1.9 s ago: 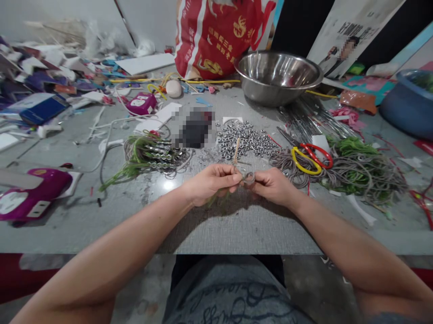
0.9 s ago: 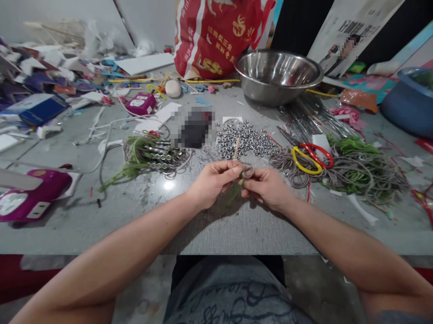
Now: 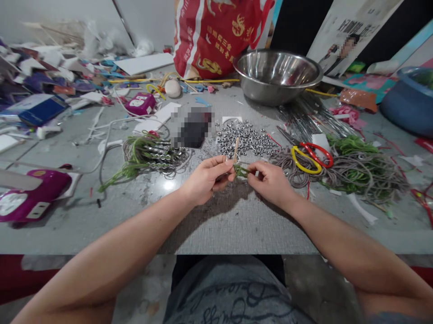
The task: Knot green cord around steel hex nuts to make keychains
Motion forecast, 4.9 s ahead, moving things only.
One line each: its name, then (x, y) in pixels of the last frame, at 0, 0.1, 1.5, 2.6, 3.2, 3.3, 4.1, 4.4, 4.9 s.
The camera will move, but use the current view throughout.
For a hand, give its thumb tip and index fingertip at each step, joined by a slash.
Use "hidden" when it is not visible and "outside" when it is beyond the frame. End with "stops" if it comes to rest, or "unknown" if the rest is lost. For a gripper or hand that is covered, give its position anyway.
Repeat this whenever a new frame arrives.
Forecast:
green and grey cord strands: (241, 171) (240, 171) (233, 182) (245, 177) (245, 178) (242, 173) (238, 173) stops
left hand: (237, 162)/(229, 173) (236, 161)/(229, 171) (235, 164)/(229, 175) (247, 180)/(237, 189) (244, 185)/(234, 192) (242, 180)/(232, 189) (240, 187)/(226, 194) (225, 175)/(216, 181) (226, 184)/(236, 187)
right hand: (250, 176)/(247, 178) (249, 178)/(247, 180) (237, 194)/(236, 194) (250, 169)/(254, 175) (249, 168)/(253, 173) (249, 162)/(253, 167) (244, 166)/(245, 163) (258, 169)/(257, 166) (241, 183)/(235, 179)

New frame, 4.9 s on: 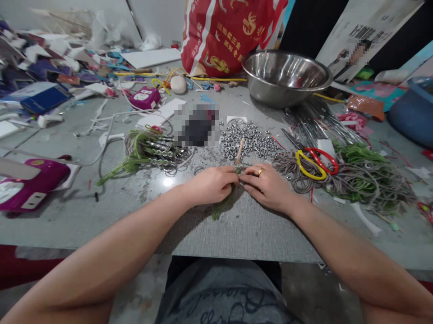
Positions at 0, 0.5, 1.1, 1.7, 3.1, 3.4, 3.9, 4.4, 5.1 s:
left hand: (228, 184)/(238, 189) (223, 182)/(234, 188) (224, 185)/(231, 192) (235, 209)/(213, 210) (228, 170)/(231, 171) (230, 177)/(232, 180) (229, 179)/(234, 181) (228, 176)/(233, 177) (240, 178)/(238, 176)
right hand: (244, 185)/(237, 180) (245, 186)/(234, 184) (249, 188)/(240, 194) (261, 187)/(259, 199) (253, 146)/(251, 150) (238, 176)/(238, 179) (236, 177)/(240, 179) (267, 166)/(266, 169) (259, 176)/(262, 178)

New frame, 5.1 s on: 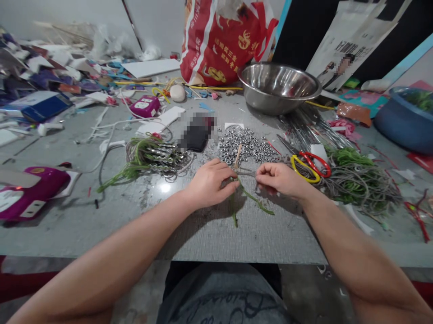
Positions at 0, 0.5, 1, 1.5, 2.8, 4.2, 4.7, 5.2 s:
green and grey cord strands: (239, 178) (240, 180) (238, 187) (239, 181) (240, 184) (239, 183) (243, 187) (238, 184)
left hand: (238, 182)/(236, 181) (242, 185)/(238, 189) (239, 183)/(235, 191) (238, 168)/(231, 181) (242, 183)/(243, 172) (239, 173)/(237, 179) (242, 178)/(236, 181) (238, 174)/(235, 181)
right hand: (256, 180)/(259, 182) (249, 176)/(253, 178) (244, 186)/(233, 178) (245, 181)/(241, 181) (246, 180)/(243, 184) (244, 180)/(236, 178) stops

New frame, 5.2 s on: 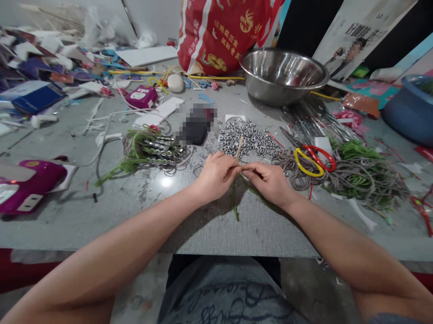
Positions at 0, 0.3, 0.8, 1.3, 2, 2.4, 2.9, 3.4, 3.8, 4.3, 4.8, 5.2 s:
green and grey cord strands: (239, 178) (237, 178) (239, 175) (239, 176) (238, 177) (238, 177) (236, 178) (235, 175) (234, 175) (229, 177) (231, 170) (234, 175)
left hand: (239, 168)/(236, 175) (238, 171)/(236, 175) (230, 174)/(231, 175) (231, 174)/(232, 175) (232, 175)/(231, 176) (234, 173)/(231, 177) (230, 174)/(229, 177) (214, 176)/(213, 177) (204, 181)/(203, 182) (200, 179)/(199, 183) (209, 152)/(209, 156) (231, 159)/(226, 163)
right hand: (243, 173)/(238, 174) (243, 172)/(240, 174) (243, 172)/(243, 174) (240, 172)/(240, 174) (239, 174)/(239, 176) (240, 174)/(239, 175) (238, 175)/(236, 173) (239, 176)/(238, 173) (240, 176)/(238, 171) (234, 190)/(228, 183) (234, 190)/(228, 184) (234, 184)/(236, 175)

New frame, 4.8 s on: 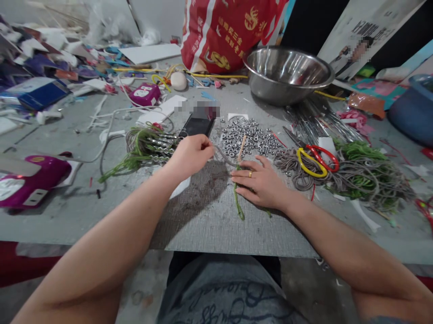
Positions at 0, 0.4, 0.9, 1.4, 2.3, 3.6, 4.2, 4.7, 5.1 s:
green and grey cord strands: (233, 169) (236, 173) (237, 174) (239, 172) (243, 172) (240, 173) (241, 172) (247, 183) (247, 181)
left hand: (211, 150)/(211, 155) (233, 158)/(229, 162) (233, 157)/(228, 162) (226, 156)/(225, 158) (231, 170)/(243, 164) (229, 169)/(237, 166) (228, 169)/(236, 163) (244, 185)/(256, 165) (242, 177)/(247, 177)
right hand: (236, 189)/(230, 183) (236, 183)/(238, 174) (240, 173)/(241, 178) (245, 170)/(246, 175) (252, 165)/(252, 171) (263, 165)/(254, 166) (262, 168)/(267, 174) (246, 176)/(252, 188) (247, 173)/(257, 186)

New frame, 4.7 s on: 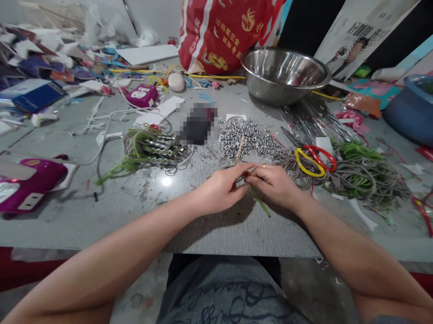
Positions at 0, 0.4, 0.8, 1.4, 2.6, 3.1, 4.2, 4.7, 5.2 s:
green and grey cord strands: (246, 184) (246, 181) (243, 179) (239, 177) (240, 177) (241, 177) (242, 178) stops
left hand: (243, 186)/(255, 166) (241, 178)/(246, 177) (241, 174)/(239, 178) (231, 173)/(233, 178) (234, 175)/(234, 178) (235, 177)/(235, 174) (237, 178)/(237, 172) (239, 178)/(236, 174) (237, 182)/(235, 177)
right hand: (245, 177)/(251, 188) (245, 174)/(256, 187) (245, 174)/(248, 182) (242, 176)/(237, 172) (242, 175)/(241, 177) (243, 174)/(243, 180) (246, 176)/(245, 177) (248, 171)/(247, 175) (272, 157)/(270, 160)

